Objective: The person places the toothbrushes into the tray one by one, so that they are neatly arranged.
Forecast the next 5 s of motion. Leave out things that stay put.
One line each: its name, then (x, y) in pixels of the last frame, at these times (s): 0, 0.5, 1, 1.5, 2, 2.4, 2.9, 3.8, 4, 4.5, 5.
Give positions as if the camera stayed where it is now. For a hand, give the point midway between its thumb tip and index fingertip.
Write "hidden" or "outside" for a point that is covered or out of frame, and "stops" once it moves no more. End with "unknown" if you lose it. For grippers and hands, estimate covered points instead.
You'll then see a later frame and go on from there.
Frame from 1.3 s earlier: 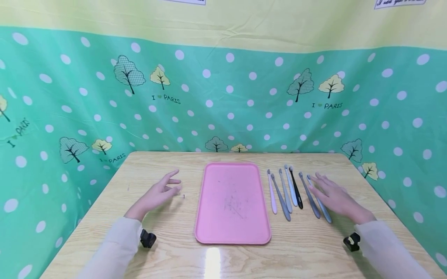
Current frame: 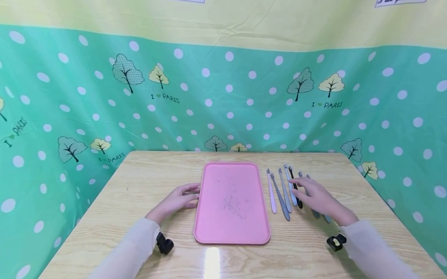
light pink toothbrush: (271, 191) (271, 191) (271, 191) (271, 191) (270, 191) (270, 191) (269, 192) (265, 187) (262, 186) (246, 186) (233, 188)
right hand: (289, 187) (283, 189) (275, 195) (272, 197) (270, 198) (269, 197) (269, 199) (265, 193) (261, 193) (246, 193) (231, 195)

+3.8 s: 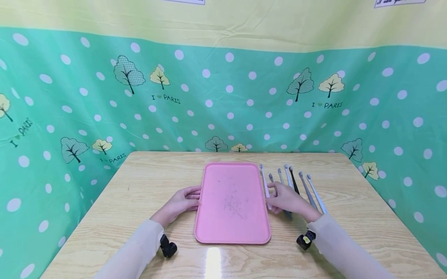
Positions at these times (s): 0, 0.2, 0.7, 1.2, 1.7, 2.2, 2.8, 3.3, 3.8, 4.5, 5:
light pink toothbrush: (265, 187) (262, 186) (247, 186) (234, 188) (223, 190) (213, 193) (207, 194) stops
right hand: (265, 193) (261, 193) (246, 193) (232, 195) (219, 197) (210, 200) (203, 200) (202, 200) (202, 199) (205, 199) (207, 201)

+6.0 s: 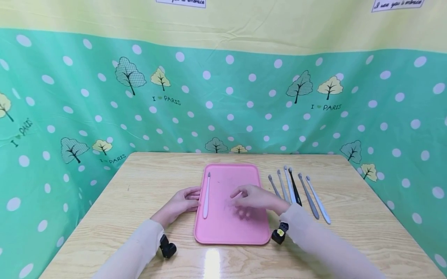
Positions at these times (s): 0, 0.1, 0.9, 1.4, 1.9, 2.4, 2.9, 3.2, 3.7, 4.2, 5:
right hand: (229, 202) (232, 201) (259, 197) (273, 199) (280, 201) (280, 203) (279, 204) (279, 204) (276, 202) stops

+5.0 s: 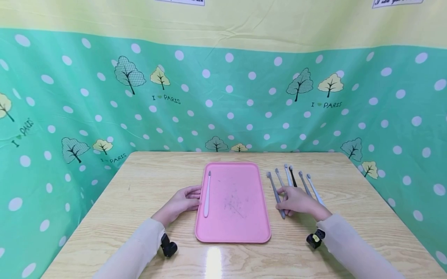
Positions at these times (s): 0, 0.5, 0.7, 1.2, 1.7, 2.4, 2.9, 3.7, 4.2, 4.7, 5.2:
dark gray toothbrush: (277, 195) (275, 193) (274, 191) (268, 191) (257, 191) (242, 194) (232, 195) (218, 195) (215, 196) stops
right hand: (275, 200) (274, 196) (273, 195) (266, 193) (256, 194) (240, 197) (229, 200) (215, 200) (212, 200) stops

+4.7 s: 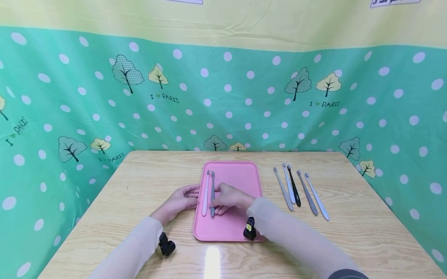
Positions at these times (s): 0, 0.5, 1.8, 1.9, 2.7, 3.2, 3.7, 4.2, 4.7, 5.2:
right hand: (209, 200) (208, 199) (208, 198) (208, 197) (213, 195) (222, 191) (234, 189) (246, 190) (257, 189) (270, 190)

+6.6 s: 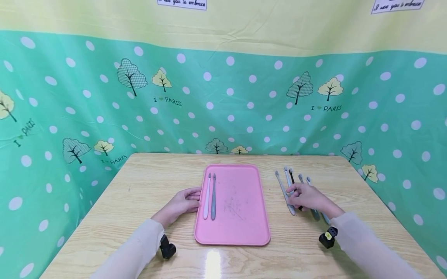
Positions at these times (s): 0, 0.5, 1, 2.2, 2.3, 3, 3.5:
light gray toothbrush: (285, 193) (283, 193) (282, 193) (281, 190) (280, 189) (270, 186) (259, 186)
right hand: (285, 198) (285, 200) (284, 200) (281, 198) (281, 197) (270, 194) (258, 194)

